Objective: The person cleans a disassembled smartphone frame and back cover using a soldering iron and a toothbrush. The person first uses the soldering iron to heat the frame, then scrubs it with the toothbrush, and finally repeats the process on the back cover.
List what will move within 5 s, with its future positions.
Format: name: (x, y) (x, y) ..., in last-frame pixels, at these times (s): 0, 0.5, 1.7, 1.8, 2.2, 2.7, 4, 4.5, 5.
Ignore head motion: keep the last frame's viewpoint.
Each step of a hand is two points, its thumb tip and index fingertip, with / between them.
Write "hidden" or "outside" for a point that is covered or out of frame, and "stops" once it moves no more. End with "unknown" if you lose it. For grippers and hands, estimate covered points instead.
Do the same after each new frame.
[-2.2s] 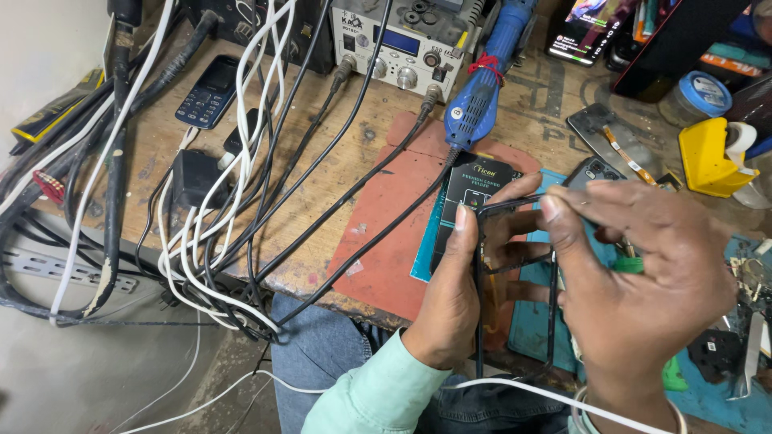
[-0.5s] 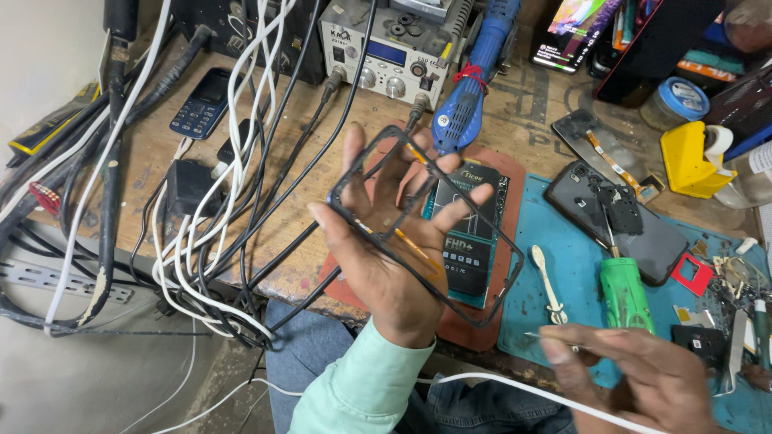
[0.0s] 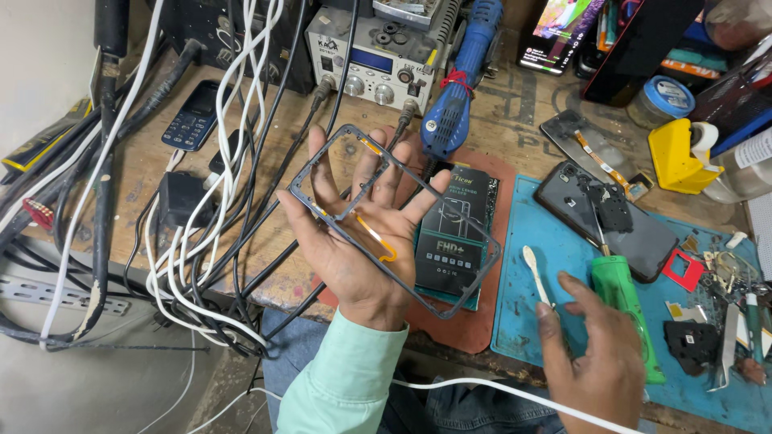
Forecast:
black smartphone frame: (396, 222) (451, 250) (459, 233) (451, 237) (417, 224) (412, 229) (464, 247) (399, 223) (417, 242)
white toothbrush: (539, 287) (569, 258) (432, 245) (430, 264) (487, 357) (524, 325) (451, 240) (458, 352) (604, 261)
left hand: (275, 197)/(319, 130) (352, 206)/(412, 146) (376, 202)/(447, 148) (361, 200)/(433, 144) (312, 193)/(372, 130) (301, 194)/(360, 129) (386, 201)/(461, 162) (292, 182)/(366, 116) (306, 186)/(378, 126)
right hand: (543, 315)/(570, 285) (574, 286)/(586, 255) (453, 269)/(448, 242) (460, 291)/(452, 267) (513, 364)/(505, 338) (548, 332)/(547, 308) (469, 252)/(468, 223) (472, 370)/(463, 341) (611, 289)/(620, 263)

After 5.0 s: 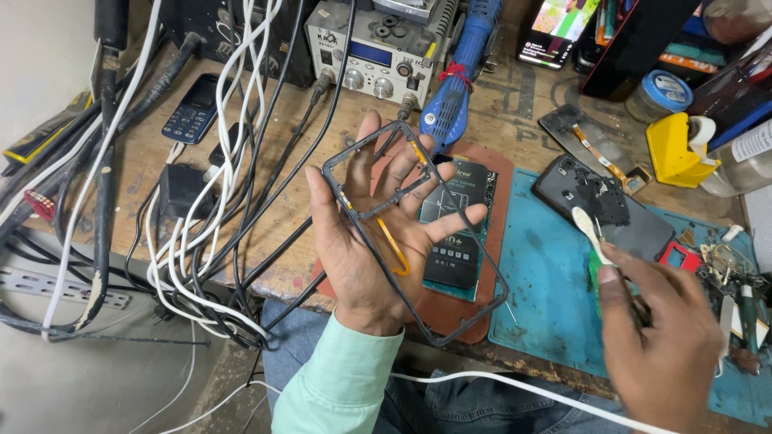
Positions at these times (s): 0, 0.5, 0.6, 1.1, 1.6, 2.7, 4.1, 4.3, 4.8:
black smartphone frame: (415, 233) (430, 241) (432, 247) (498, 236) (481, 235) (479, 233) (475, 235) (475, 237) (489, 226)
white toothbrush: (601, 253) (554, 248) stops
grey phone back cover: (607, 217) (607, 217) (607, 217) (607, 217) (607, 217) (617, 209) (669, 172) (651, 186) (685, 165)
left hand: (305, 177)/(376, 118) (335, 170)/(398, 135) (345, 167)/(411, 153) (439, 188)/(429, 150) (445, 189)/(434, 146) (445, 188)/(436, 150) (447, 189)/(436, 150) (449, 192)/(440, 154) (468, 183)/(463, 141)
right hand: (607, 280)/(616, 255) (490, 339)/(521, 287) (480, 350)/(512, 300) (558, 309)/(570, 280) (700, 232)/(716, 222) (668, 223)/(673, 208) (719, 196)/(727, 189) (704, 207)/(712, 199) (735, 201)/(739, 191)

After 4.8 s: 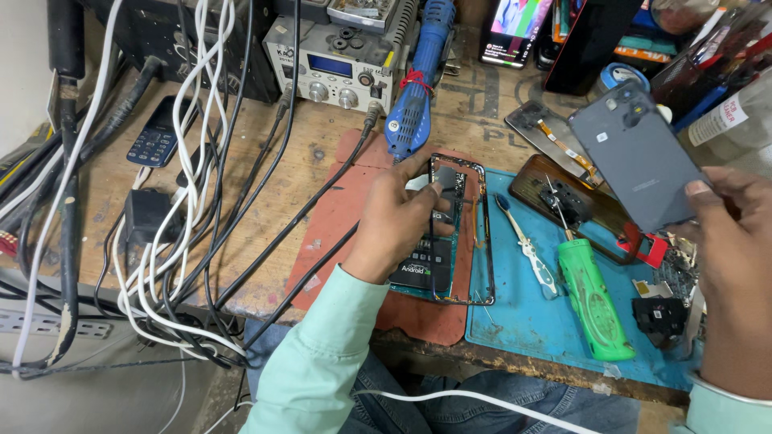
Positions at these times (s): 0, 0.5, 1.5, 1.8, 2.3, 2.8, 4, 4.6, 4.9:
black smartphone frame: (461, 229) (459, 226) (445, 167) stops
grey phone back cover: (639, 157) (651, 159) (553, 185) (524, 203) (501, 203) (400, 178) (385, 129) (520, 177) (514, 182)
green-handled soldering tool: (591, 293) (591, 293) (591, 293) (591, 293) (591, 293) (587, 290) (578, 301) (567, 297) (575, 298)
left hand: (439, 187)/(432, 147) (441, 186)/(432, 155) (504, 187)/(512, 181) (479, 172)/(485, 176) (506, 218)/(536, 233) (349, 156)/(441, 146) (330, 132)/(419, 110) (471, 144)/(555, 172) (461, 140)/(566, 188)
right hand: (697, 186)/(701, 176) (706, 195)/(710, 185) (609, 252)/(606, 228) (569, 276)/(570, 246) (544, 265)/(552, 239) (559, 304)/(620, 279) (617, 289)/(558, 267) (607, 267)/(541, 268) (622, 267)/(564, 261)

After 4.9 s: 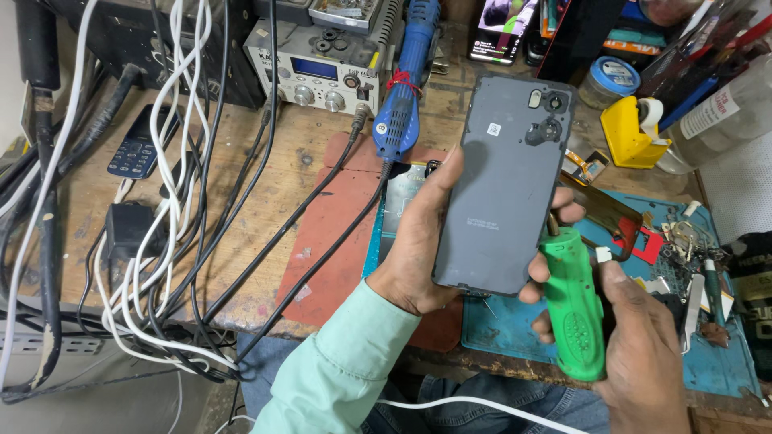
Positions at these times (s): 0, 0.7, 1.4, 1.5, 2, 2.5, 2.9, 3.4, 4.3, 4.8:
grey phone back cover: (504, 184) (511, 188) (513, 191) (508, 189) (511, 188) (472, 181) (338, 153) (288, 189) (299, 196) (313, 189)
green-handled soldering tool: (572, 299) (561, 290) (561, 290) (561, 290) (561, 290) (561, 288) (505, 322) (490, 345) (487, 370) (487, 375)
left hand: (449, 142)/(558, 188) (441, 157)/(550, 187) (441, 158)/(547, 186) (436, 160)/(547, 190) (437, 159)/(548, 187) (394, 148)/(518, 147) (281, 163)/(367, 129) (229, 212)/(316, 165) (236, 222)/(334, 175) (243, 214)/(353, 173)
right hand: (618, 266)/(559, 260) (578, 290)/(604, 267) (590, 265)/(607, 263) (626, 263)/(643, 263) (715, 266)/(713, 265) (605, 280)/(538, 274) (511, 335)/(509, 292) (486, 364)/(493, 313) (478, 389)/(493, 337) (486, 398)/(499, 343)

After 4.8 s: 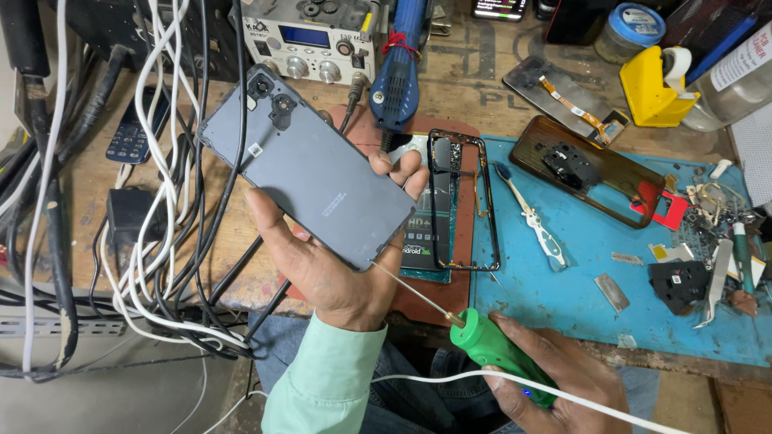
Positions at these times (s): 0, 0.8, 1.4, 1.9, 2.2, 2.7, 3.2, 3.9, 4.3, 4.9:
grey phone back cover: (308, 168) (305, 175) (307, 177) (310, 175) (315, 177) (313, 177) (333, 185) (374, 186) (367, 184) (367, 189)
green-handled soldering tool: (495, 351) (499, 354) (506, 357) (511, 336) (519, 320) (544, 320) (559, 321) (530, 326) (532, 311) (541, 306)
left hand: (239, 197)/(348, 149) (240, 206)/(339, 144) (240, 207)/(346, 149) (246, 204)/(351, 146) (246, 200)/(361, 152) (246, 200)/(359, 157) (359, 198)/(373, 131) (312, 182)/(419, 135) (302, 177)/(417, 113) (298, 185)/(424, 121)
right hand: (495, 372)/(508, 318) (501, 374)/(513, 323) (510, 376)/(518, 329) (504, 354)/(518, 304) (512, 336)/(528, 295) (539, 336)/(557, 289) (565, 337)/(576, 289) (525, 346)/(536, 291) (525, 332)/(537, 280) (531, 323)/(544, 270)

